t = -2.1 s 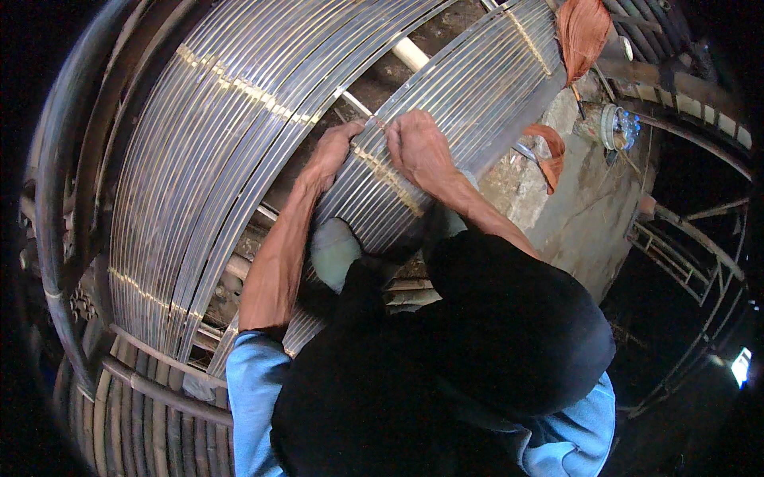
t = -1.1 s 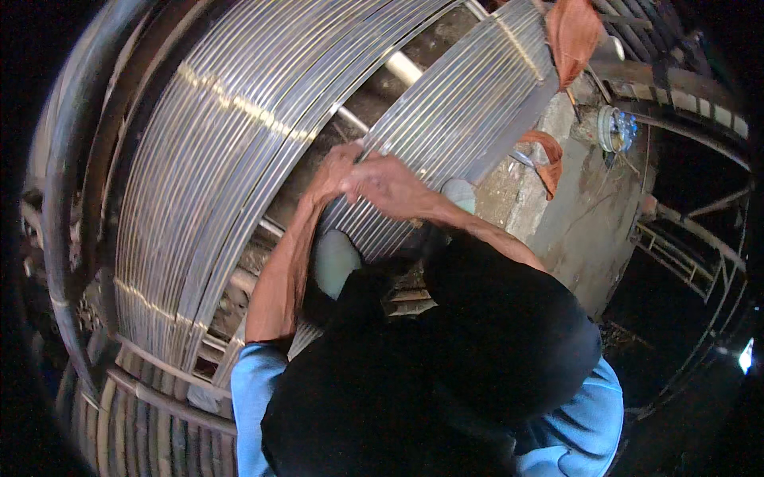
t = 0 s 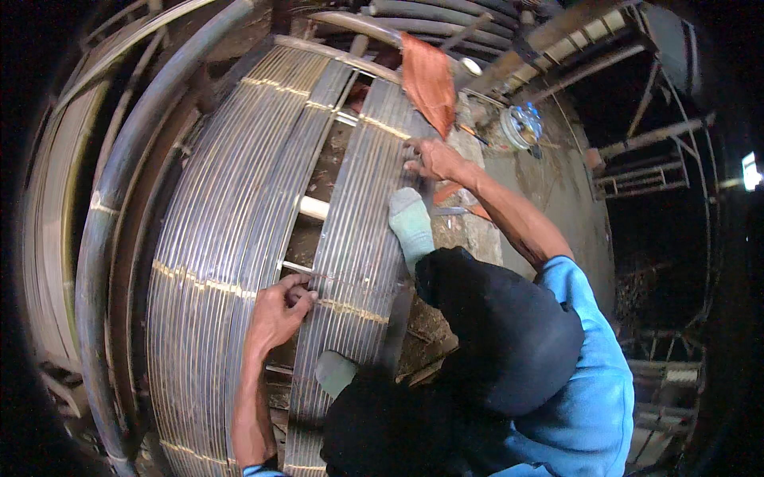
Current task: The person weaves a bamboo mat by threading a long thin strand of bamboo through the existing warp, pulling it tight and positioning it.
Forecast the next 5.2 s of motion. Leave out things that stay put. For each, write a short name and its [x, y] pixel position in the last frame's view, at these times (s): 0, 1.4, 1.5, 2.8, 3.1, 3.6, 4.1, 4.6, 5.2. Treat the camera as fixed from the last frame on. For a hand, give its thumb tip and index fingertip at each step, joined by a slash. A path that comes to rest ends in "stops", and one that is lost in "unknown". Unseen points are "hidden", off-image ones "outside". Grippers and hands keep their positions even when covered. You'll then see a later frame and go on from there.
thin orange binding strand: hidden hidden hidden hidden [393, 109] [358, 100] [340, 136] [352, 109] [375, 112]
left hand: [312, 296]/[304, 282] [325, 154]/[321, 153] [350, 143]/[347, 142] [359, 140]/[355, 138] [386, 106]/[383, 101] [323, 132]/[323, 135] [340, 141]/[337, 146] [339, 140]/[339, 138] [339, 127]/[323, 117]
right hand: [405, 170]/[407, 148] [376, 135]/[377, 126] [375, 134]/[377, 127] [394, 148]/[396, 148] [401, 116]/[406, 122] [385, 79]/[384, 84] [330, 110]/[350, 130] [361, 83]/[355, 88] [396, 88]/[396, 81]

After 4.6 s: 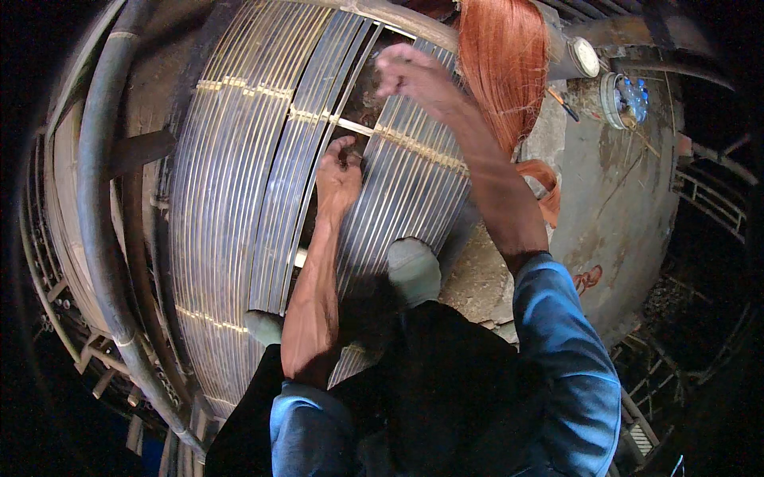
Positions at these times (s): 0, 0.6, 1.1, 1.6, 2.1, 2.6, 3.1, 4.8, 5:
thin orange binding strand: [368, 105] [401, 117] [402, 105] [405, 122] [420, 113] [469, 112] [440, 148] [443, 335] [461, 286]
left hand: [350, 150]/[353, 141] [345, 138]/[326, 113] [344, 133]/[323, 112] [342, 134]/[321, 112] [341, 135]/[332, 117] [344, 135]/[315, 111] [410, 142]/[366, 61] [123, 114]/[117, 78] [579, 257]/[577, 245]
right hand: [378, 69]/[371, 70] [440, 85]/[443, 65] [445, 90]/[441, 45] [472, 113]/[479, 117] [504, 79]/[489, 84] [627, 103]/[601, 63] [546, 212]/[506, 129] [667, 304]/[671, 303] [581, 213]/[567, 204]

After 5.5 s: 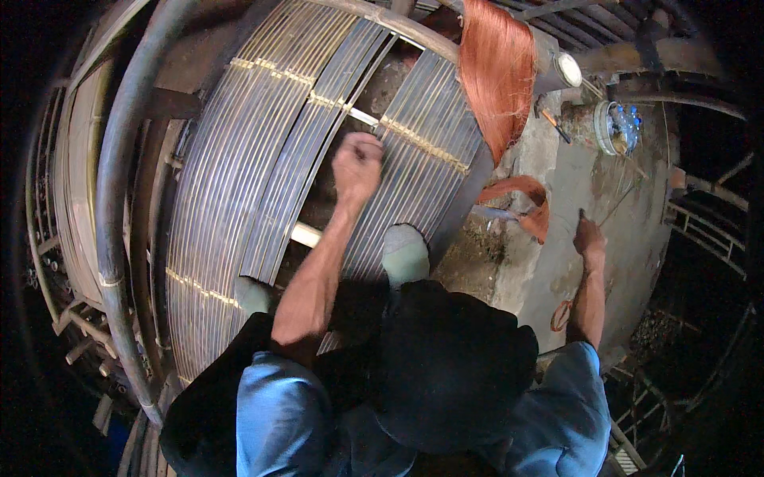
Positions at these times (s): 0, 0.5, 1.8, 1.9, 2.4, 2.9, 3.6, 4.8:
long thin bamboo slat: [315, 169] [315, 169] [320, 158] [330, 169] [339, 178] [337, 181] [346, 172] [350, 170]
thin orange binding strand: [477, 191] [380, 129] hidden hidden hidden hidden hidden hidden
left hand: [381, 151]/[382, 147] [363, 129]/[372, 131] [323, 182]/[321, 174] [334, 188]/[331, 182] [341, 190]/[337, 194] [340, 190]/[339, 201] [342, 194]/[342, 206] [370, 186]/[360, 177]
right hand: [575, 222]/[572, 203] [399, 140]/[403, 130] [397, 87]/[387, 102] [387, 87]/[382, 96] [376, 98]/[381, 96] [372, 100]/[378, 98] [367, 102]/[376, 90] [399, 109]/[407, 107]

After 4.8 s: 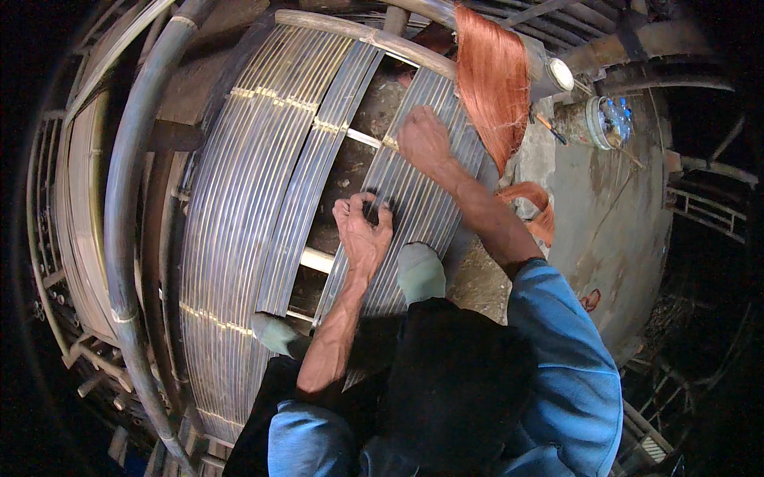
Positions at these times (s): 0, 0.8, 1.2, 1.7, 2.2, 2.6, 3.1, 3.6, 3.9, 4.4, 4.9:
thin orange binding strand: hidden [402, 144] [363, 93] [367, 143] [372, 127] [391, 132] [323, 137] [517, 242] [506, 244] [386, 151] [387, 151]
left hand: [381, 208]/[370, 200] [476, 202]/[458, 166] [291, 200]/[299, 201] [363, 165]/[354, 166] [370, 143]/[364, 138] [339, 70]/[360, 77] [222, 89]/[239, 90] [526, 277]/[529, 270] [483, 275]/[480, 270] [362, 155]/[361, 149] [374, 153]/[380, 159]
right hand: [401, 129]/[409, 127] [401, 168]/[399, 155] [427, 37]/[418, 23] [383, 128]/[372, 126] [378, 123]/[375, 122] [416, 175]/[401, 134] [671, 277]/[665, 269] [545, 221]/[528, 219] [533, 215]/[523, 214] [418, 173]/[423, 152] [408, 156]/[414, 156]

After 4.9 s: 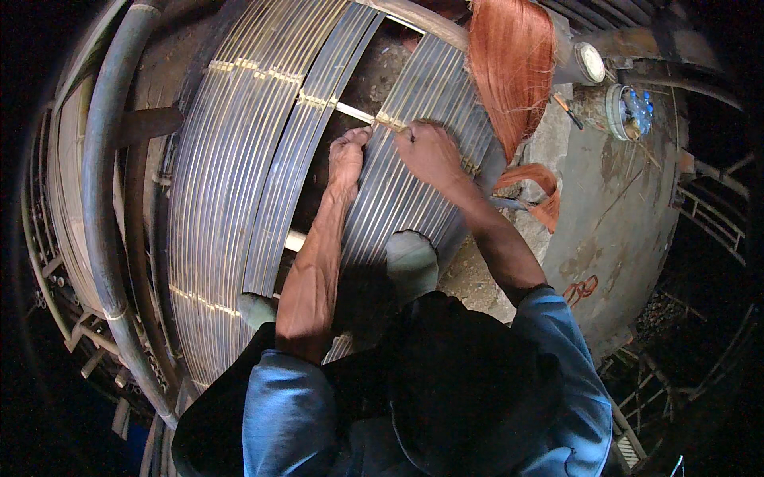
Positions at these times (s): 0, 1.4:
left hand: [367, 129]/[374, 134] [271, 209]/[265, 197]
right hand: [406, 134]/[412, 134] [322, 237]/[323, 224]

